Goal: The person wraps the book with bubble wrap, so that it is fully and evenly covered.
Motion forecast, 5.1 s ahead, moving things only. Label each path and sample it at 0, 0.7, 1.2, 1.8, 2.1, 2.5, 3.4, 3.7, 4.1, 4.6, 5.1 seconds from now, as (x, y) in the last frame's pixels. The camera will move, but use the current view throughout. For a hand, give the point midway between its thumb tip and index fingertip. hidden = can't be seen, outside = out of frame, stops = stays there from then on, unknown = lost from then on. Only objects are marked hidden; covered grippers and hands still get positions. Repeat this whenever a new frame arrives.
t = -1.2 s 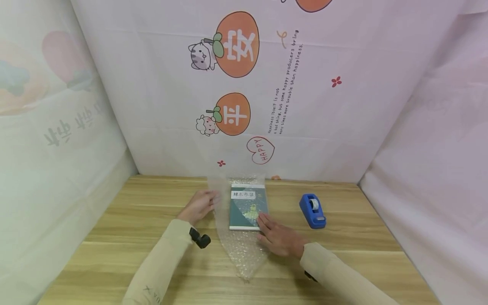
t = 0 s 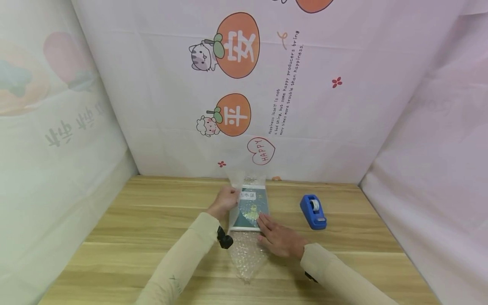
left hand: (244, 195) (250, 202) (250, 211) (250, 213) (249, 213) (249, 213) (249, 213) (249, 213) (248, 214) (247, 231) (248, 257)

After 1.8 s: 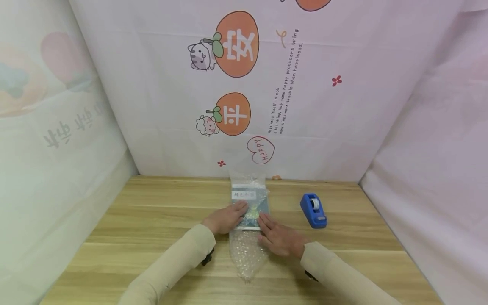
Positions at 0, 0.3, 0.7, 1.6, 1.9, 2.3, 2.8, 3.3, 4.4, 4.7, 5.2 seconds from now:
clear bubble wrap sheet: (249, 224) (248, 224) (249, 224) (249, 224) (249, 224) (250, 223) (250, 223) (249, 224) (249, 222) (249, 218) (249, 210)
left hand: (250, 212) (249, 212) (249, 213) (250, 213) (250, 212) (248, 213) (247, 230) (248, 256) (253, 263) (250, 255) (250, 237)
right hand: (263, 227) (263, 225) (260, 214) (260, 203) stops

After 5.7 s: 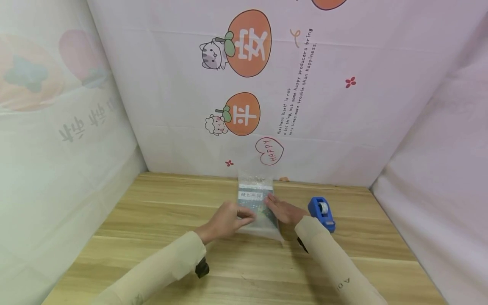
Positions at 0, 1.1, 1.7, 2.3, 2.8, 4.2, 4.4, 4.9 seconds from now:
left hand: (260, 219) (259, 200) (258, 201) (258, 202) (258, 203) (259, 231) (259, 230) unknown
right hand: (271, 196) (274, 195) (272, 196) (267, 206) stops

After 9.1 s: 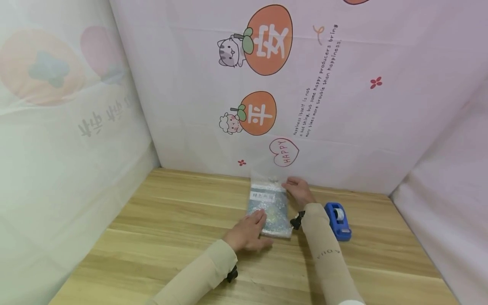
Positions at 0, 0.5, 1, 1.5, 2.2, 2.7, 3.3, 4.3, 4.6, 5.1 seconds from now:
right hand: (291, 181) (290, 176) (283, 175) (271, 172) (271, 177) (271, 188) (273, 201) (272, 206) (272, 207) (272, 211)

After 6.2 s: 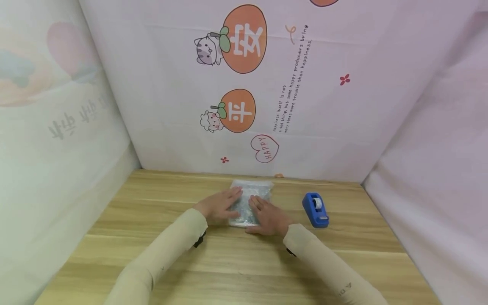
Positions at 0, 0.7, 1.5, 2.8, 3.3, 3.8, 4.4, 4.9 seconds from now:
right hand: (252, 214) (254, 214) (257, 214) (291, 188) (319, 197) (329, 207) (327, 218) (330, 216)

